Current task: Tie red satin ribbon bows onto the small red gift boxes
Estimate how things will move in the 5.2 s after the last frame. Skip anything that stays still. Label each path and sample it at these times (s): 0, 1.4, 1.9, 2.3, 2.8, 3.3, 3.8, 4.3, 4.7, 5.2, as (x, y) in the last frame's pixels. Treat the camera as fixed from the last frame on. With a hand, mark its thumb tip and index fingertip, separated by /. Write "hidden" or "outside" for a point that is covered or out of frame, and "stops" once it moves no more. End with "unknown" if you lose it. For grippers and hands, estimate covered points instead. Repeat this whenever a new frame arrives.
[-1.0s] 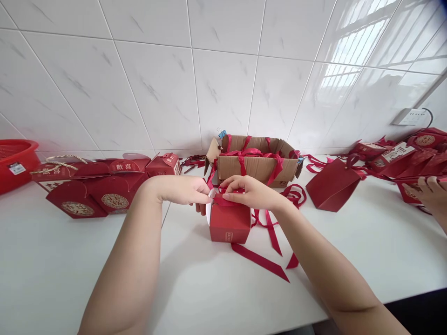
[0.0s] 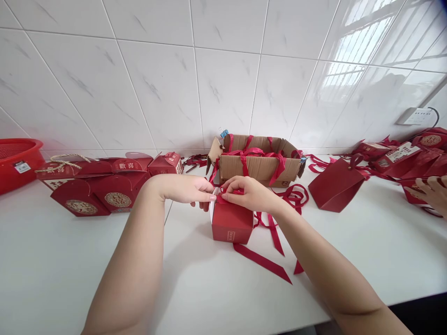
red satin ribbon: (220, 193) (221, 190) (221, 189) (221, 190) (220, 190) (214, 190) (208, 182) (205, 180) (205, 184) (206, 184)
left hand: (219, 202)/(214, 209) (215, 194)/(214, 201) (217, 195)/(215, 202) (216, 194)/(216, 202) (217, 196)/(215, 202) (212, 182)/(208, 189) (184, 139)/(182, 142) (151, 114)/(187, 154) (125, 106)/(176, 148) (141, 106)/(155, 102)
right hand: (224, 196)/(228, 204) (227, 195)/(233, 204) (225, 192)/(232, 204) (224, 193)/(229, 204) (225, 193)/(228, 204) (224, 192)/(225, 201) (245, 186)/(249, 191) (257, 218)/(245, 183) (273, 196)/(267, 190) (287, 170)/(281, 169)

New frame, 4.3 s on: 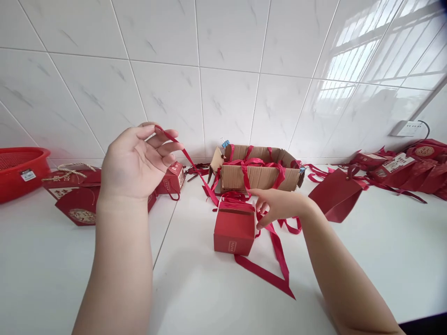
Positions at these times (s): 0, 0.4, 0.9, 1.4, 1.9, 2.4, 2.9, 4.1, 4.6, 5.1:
small red gift box: (235, 230) (235, 230) (235, 230) (236, 230) (235, 235) (245, 245) (246, 253) (244, 251) (243, 254) (247, 255)
red satin ribbon: (210, 191) (209, 194) (211, 195) (212, 198) (212, 195) (272, 193) (225, 202) (226, 195) (227, 196) (231, 195)
left hand: (164, 131)/(194, 166) (142, 125)/(184, 160) (156, 124)/(167, 119) (171, 125)/(193, 139) (195, 114)/(189, 115) (223, 114)/(226, 113) (227, 114)/(223, 114) (237, 107)/(223, 104) (237, 114)/(224, 113) (256, 110)/(243, 106)
right hand: (259, 228)/(246, 193) (274, 206)/(268, 200) (287, 181)/(281, 180) (280, 163)/(284, 170) (280, 152)/(281, 152) (281, 142)/(279, 144) (280, 146)/(289, 143) (292, 131)/(293, 136) (293, 128)/(293, 133) (290, 125)/(294, 131)

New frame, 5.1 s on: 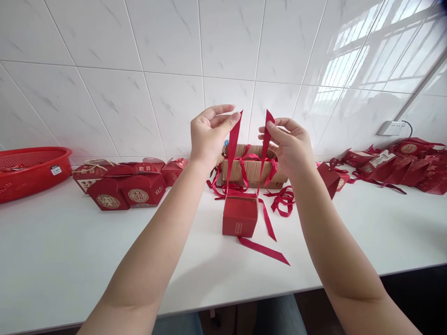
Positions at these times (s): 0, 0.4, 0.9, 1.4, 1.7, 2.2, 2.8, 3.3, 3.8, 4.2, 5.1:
red satin ribbon: (229, 173) (241, 152) (244, 150) (246, 146) (246, 149) (250, 151) (250, 154) (248, 162) (244, 202) (242, 207) (239, 210)
left hand: (244, 113)/(236, 110) (260, 121)/(258, 118) (258, 126)/(248, 121) (255, 122)/(246, 130) (253, 133)/(248, 137) (241, 135)/(240, 147) (258, 141)/(257, 143) (252, 138)/(249, 142) (227, 154)/(224, 156) (221, 166)/(222, 168) (211, 167)/(212, 168)
right hand: (268, 123)/(272, 127) (244, 132)/(248, 134) (254, 129)/(252, 138) (251, 131)/(250, 140) (251, 135)/(247, 135) (254, 146)/(256, 148) (260, 147)/(252, 156) (265, 170)/(254, 177) (279, 248)/(263, 255) (291, 273)/(270, 280) (326, 277)/(313, 277)

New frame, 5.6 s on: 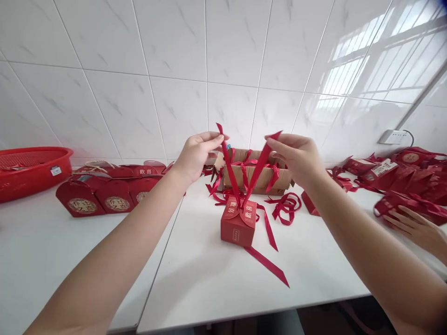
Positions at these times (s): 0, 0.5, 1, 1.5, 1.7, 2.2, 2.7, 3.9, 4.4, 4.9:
small red gift box: (238, 222) (237, 229) (241, 212) (236, 203) (238, 208) (240, 210) (240, 211) (232, 220) stops
red satin ribbon: (241, 200) (241, 194) (244, 196) (239, 188) (238, 192) (245, 195) (245, 201) (238, 195) (242, 197) (238, 197)
left hand: (226, 138)/(228, 140) (246, 134)/(244, 134) (206, 135)/(202, 136) (188, 152)/(185, 153) (186, 165)/(183, 165) (240, 197)/(236, 194) (241, 208)/(238, 203) (233, 199)/(235, 190) (234, 196)/(235, 192) (232, 192)/(228, 196)
right hand: (269, 141)/(266, 143) (258, 133)/(254, 140) (286, 132)/(286, 139) (294, 142)/(295, 147) (295, 154)/(297, 157) (257, 188)/(254, 187) (255, 202)/(261, 202) (243, 192)/(236, 183) (248, 195)/(243, 191) (241, 201)/(238, 197)

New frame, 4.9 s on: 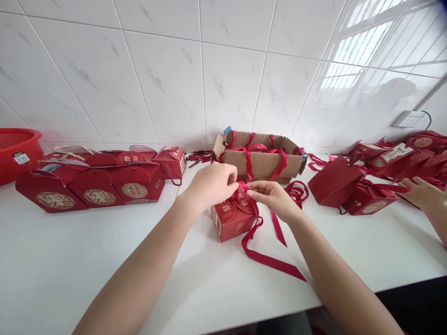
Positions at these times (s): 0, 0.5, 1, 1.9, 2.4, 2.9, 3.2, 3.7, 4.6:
small red gift box: (233, 217) (232, 217) (236, 216) (240, 216) (246, 219) (242, 219) (244, 216) stops
left hand: (236, 184)/(231, 189) (235, 186)/(226, 193) (235, 189)/(237, 191) (234, 193)/(231, 199) (243, 188)/(252, 185) (234, 175)/(237, 174) (252, 186)/(244, 190) (249, 193)/(247, 181) (249, 194)/(246, 189)
right hand: (247, 194)/(242, 189) (238, 197)/(232, 197) (243, 195)/(238, 195) (248, 197)/(247, 199) (249, 200)/(244, 204) (246, 192)/(247, 205) (249, 190)/(248, 198) (249, 190)/(253, 187) (245, 198)/(247, 199)

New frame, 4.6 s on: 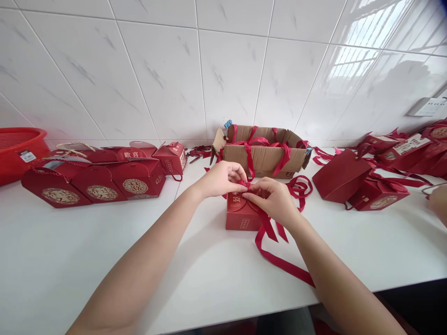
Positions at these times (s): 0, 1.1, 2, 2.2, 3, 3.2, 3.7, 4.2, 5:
left hand: (247, 189)/(245, 184) (242, 188)/(242, 193) (237, 191)/(240, 192) (238, 190)/(240, 191) (238, 188)/(243, 189) (238, 188)/(242, 187) (238, 188)/(239, 188) (237, 192)/(239, 192) (246, 191)/(242, 194)
right hand: (243, 193)/(246, 194) (248, 185)/(244, 194) (261, 190)/(250, 179) (263, 191)/(255, 183) (246, 183)/(246, 183) (246, 183)/(247, 182) (242, 198)/(243, 187) (247, 188)/(251, 190) (249, 192)/(258, 192)

